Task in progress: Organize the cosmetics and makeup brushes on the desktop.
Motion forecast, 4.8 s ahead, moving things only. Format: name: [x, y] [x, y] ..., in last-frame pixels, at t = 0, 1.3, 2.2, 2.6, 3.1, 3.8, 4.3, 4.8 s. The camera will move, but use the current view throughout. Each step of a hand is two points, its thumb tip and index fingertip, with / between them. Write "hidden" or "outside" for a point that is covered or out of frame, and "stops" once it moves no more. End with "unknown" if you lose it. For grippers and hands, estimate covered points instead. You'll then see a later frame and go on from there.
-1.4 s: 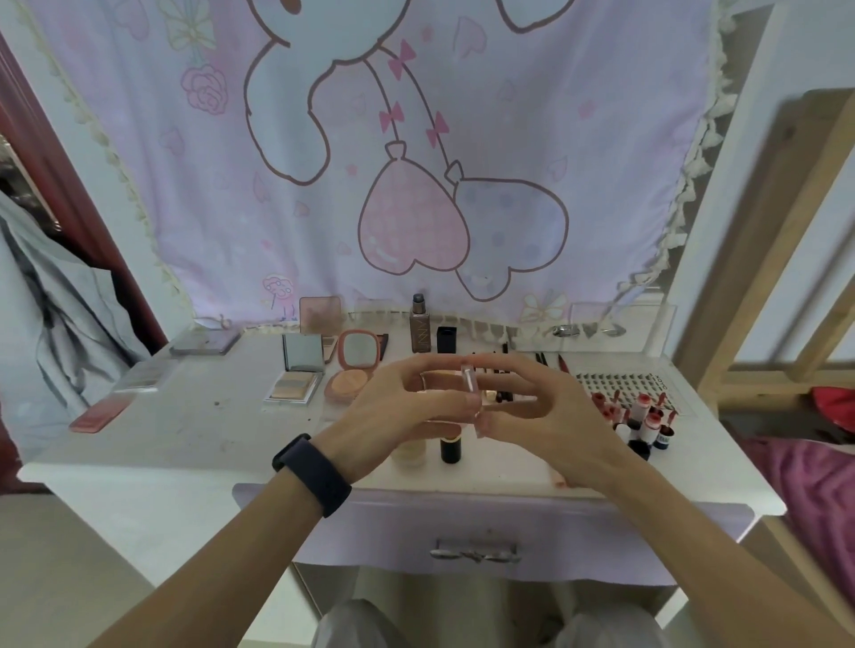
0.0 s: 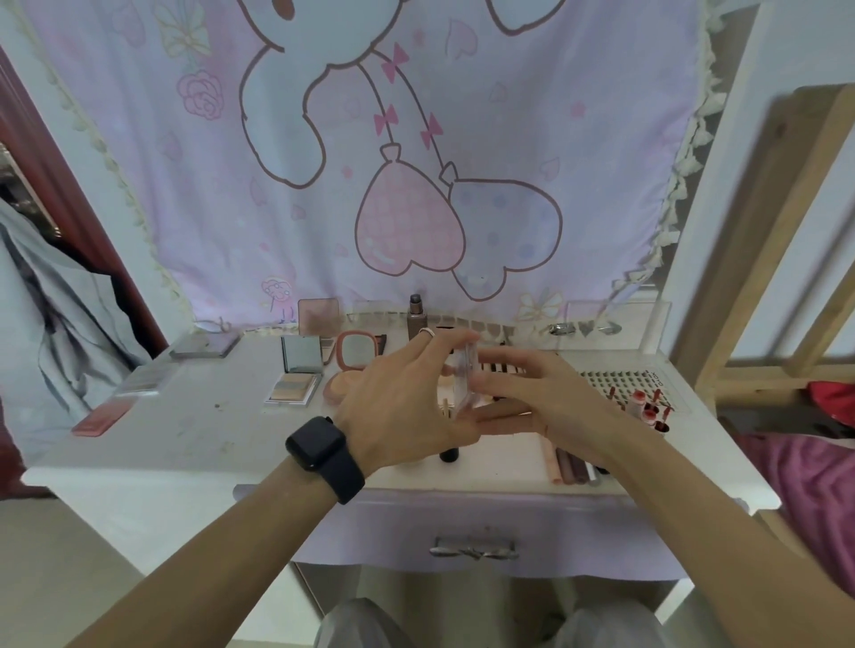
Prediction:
four-pan red-brown eyeshadow palette: [462, 378] [401, 363] [275, 429] [270, 434] [266, 441] stops
pink blush compact with clear lid: [103, 415] [103, 415] [103, 415] [103, 415] [103, 415] [104, 426] [137, 440] [189, 407]
left hand: [482, 418]/[478, 325] [421, 390]/[405, 314] [296, 436]/[270, 448] [291, 434]/[268, 446] [202, 403]/[163, 398] [163, 436]/[130, 421] [152, 445]/[158, 433] [227, 382]/[202, 392]
right hand: [470, 376]/[459, 349] [440, 311]/[407, 337] [442, 486]/[485, 438] [439, 497]/[485, 441] [439, 497]/[489, 446] [437, 492]/[488, 440] [436, 492]/[486, 442] [439, 494]/[484, 435]

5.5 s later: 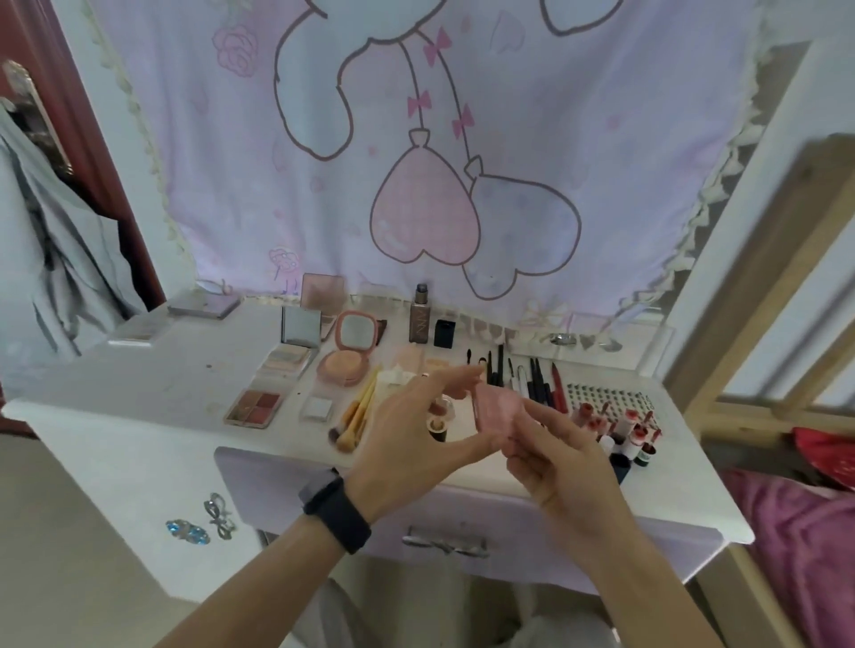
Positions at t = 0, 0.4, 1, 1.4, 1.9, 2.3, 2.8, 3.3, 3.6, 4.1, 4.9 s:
pink blush compact with clear lid: [496, 410] [492, 401] [475, 395] [457, 382] [458, 392] [446, 397] [450, 392] [423, 389] [416, 391] [405, 376] [218, 342]
left hand: [505, 438]/[483, 365] [497, 423]/[487, 369] [469, 388]/[468, 378] [464, 394]/[457, 357] [455, 416]/[450, 361] [446, 405]/[446, 367] [438, 394]/[440, 364] [396, 379]/[421, 364] [403, 383]/[414, 358] [422, 396]/[419, 338] [244, 341]/[230, 339]
right hand: [518, 420]/[506, 405] [502, 418]/[483, 415] [482, 413]/[473, 399] [475, 403]/[457, 388] [462, 404]/[466, 371] [453, 419]/[453, 386] [471, 378]/[451, 370] [485, 363]/[462, 371] [471, 361]/[452, 371] [453, 348]/[431, 358] [432, 359]/[439, 352]

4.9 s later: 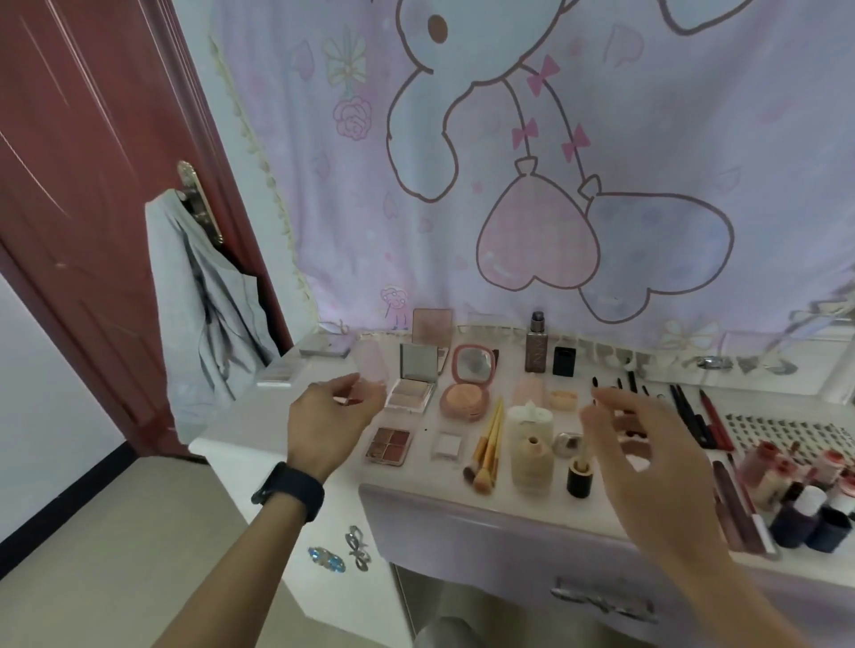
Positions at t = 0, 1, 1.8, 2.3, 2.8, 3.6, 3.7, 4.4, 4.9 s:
pink blush compact with clear lid: [363, 387] [345, 430] stops
white nine-pan eyeshadow palette: [281, 373] [281, 373] [281, 373] [281, 373] [271, 379] [301, 373] [359, 379] [616, 477] [591, 500]
left hand: [385, 385]/[369, 382] [356, 427]/[336, 419] [249, 427]/[251, 401] [274, 387]/[281, 364] [286, 387]/[268, 385] [321, 386]/[297, 346] [373, 400]/[346, 343] [639, 525]/[594, 423] [621, 573]/[599, 446]
right hand: [593, 404]/[592, 393] [561, 530]/[606, 476] [282, 468]/[281, 431] [270, 499]/[280, 481] [268, 530]/[276, 476] [354, 388]/[347, 394] [402, 381]/[396, 386] [624, 494]/[607, 493] [591, 523]/[591, 481]

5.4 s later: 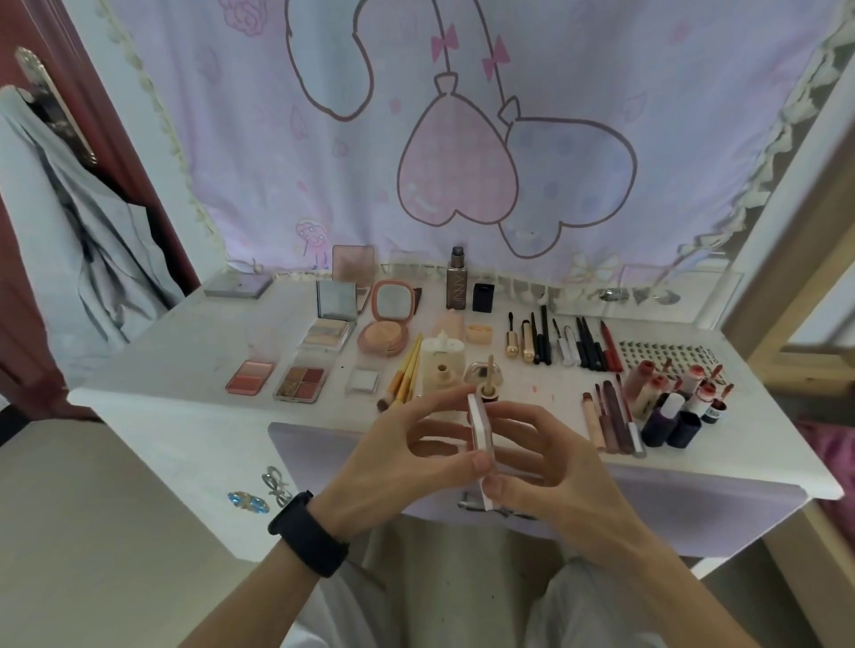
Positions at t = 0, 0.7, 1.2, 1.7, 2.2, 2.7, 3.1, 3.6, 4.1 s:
white nine-pan eyeshadow palette: [481, 448] [466, 434] [460, 454] [450, 457] [440, 440] [443, 428] [449, 432] [428, 430] [378, 398]
left hand: [484, 460]/[475, 389] [478, 480]/[472, 378] [465, 502]/[467, 391] [458, 477]/[442, 393] [432, 429]/[435, 407] [437, 422]/[443, 410] [418, 427]/[432, 409] [452, 468]/[432, 383] [405, 427]/[388, 339]
right hand: [479, 485]/[481, 413] [471, 441]/[459, 402] [468, 469]/[444, 418] [459, 441]/[438, 427] [468, 458]/[455, 435] [472, 457]/[459, 432] [528, 418]/[500, 414] [491, 426]/[482, 406] [434, 392]/[424, 365]

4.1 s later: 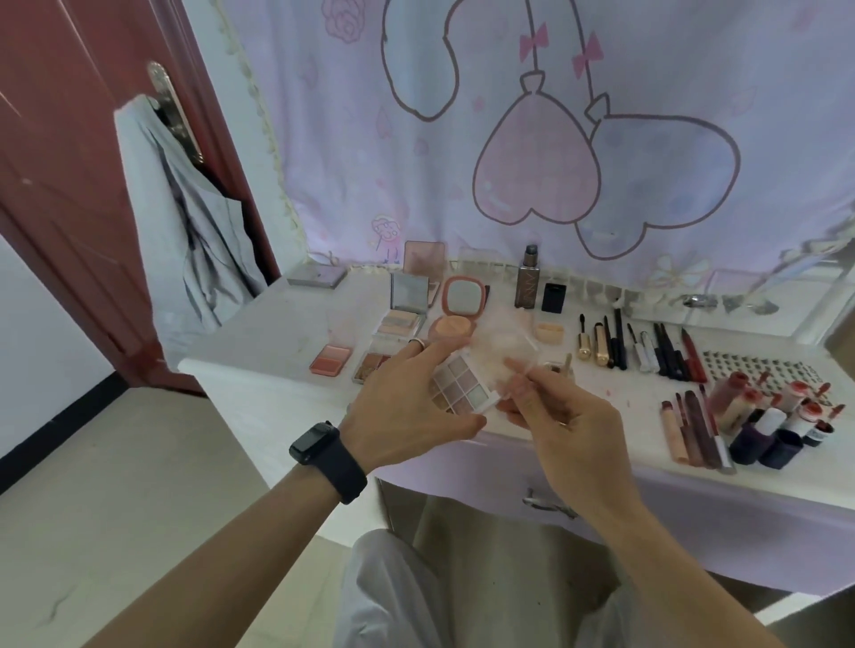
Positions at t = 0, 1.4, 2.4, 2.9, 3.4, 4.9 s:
white nine-pan eyeshadow palette: [461, 385] [241, 341] [273, 341] stops
lilac mirrored powder compact: [317, 274] [317, 274] [317, 274] [317, 274] [317, 274] [370, 197]
left hand: [484, 415]/[469, 330] [257, 351]/[232, 354] [293, 347]/[253, 330] [291, 299]/[273, 284] [322, 274]/[308, 264] [373, 192]/[354, 156]
right hand: [518, 382]/[509, 356] [327, 443]/[334, 410] [324, 447]/[331, 420] [312, 277]/[302, 268] [345, 286]/[343, 286] [393, 201]/[380, 208]

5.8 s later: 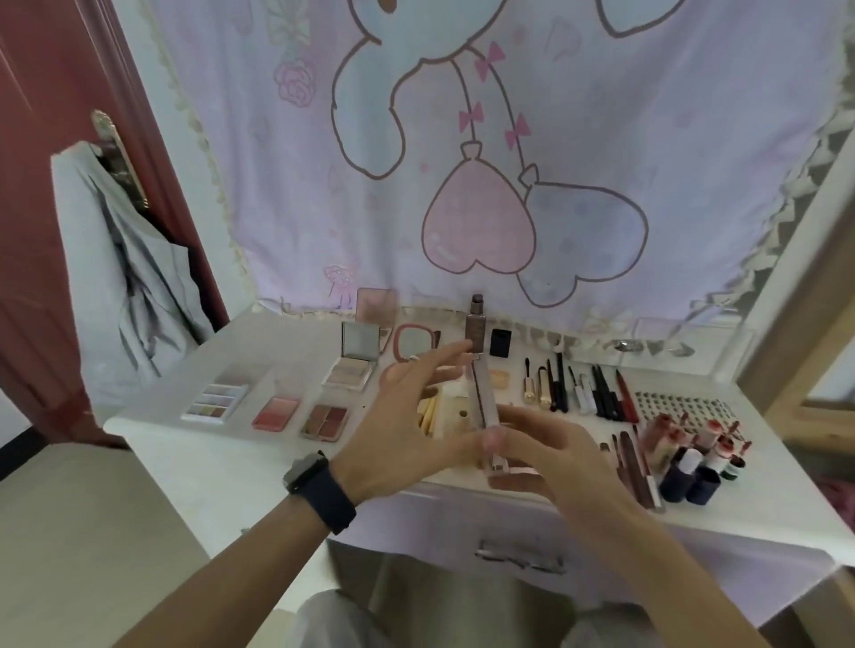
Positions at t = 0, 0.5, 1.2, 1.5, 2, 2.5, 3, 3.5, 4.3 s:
lilac mirrored powder compact: [485, 412] [479, 434] [475, 474] [469, 471] [464, 469] [455, 478] [437, 481] [392, 453] [311, 379]
left hand: [498, 442]/[474, 342] [491, 458]/[480, 395] [486, 518]/[482, 405] [471, 529]/[480, 414] [483, 550]/[474, 395] [454, 471]/[459, 396] [416, 471]/[443, 444] [361, 436]/[381, 409] [323, 428]/[315, 347]
right hand: [483, 433]/[474, 411] [483, 498]/[486, 426] [469, 531]/[467, 424] [466, 535]/[465, 422] [463, 474]/[460, 429] [450, 487]/[444, 412] [439, 438]/[429, 479] [418, 402]/[403, 428] [310, 324]/[289, 354]

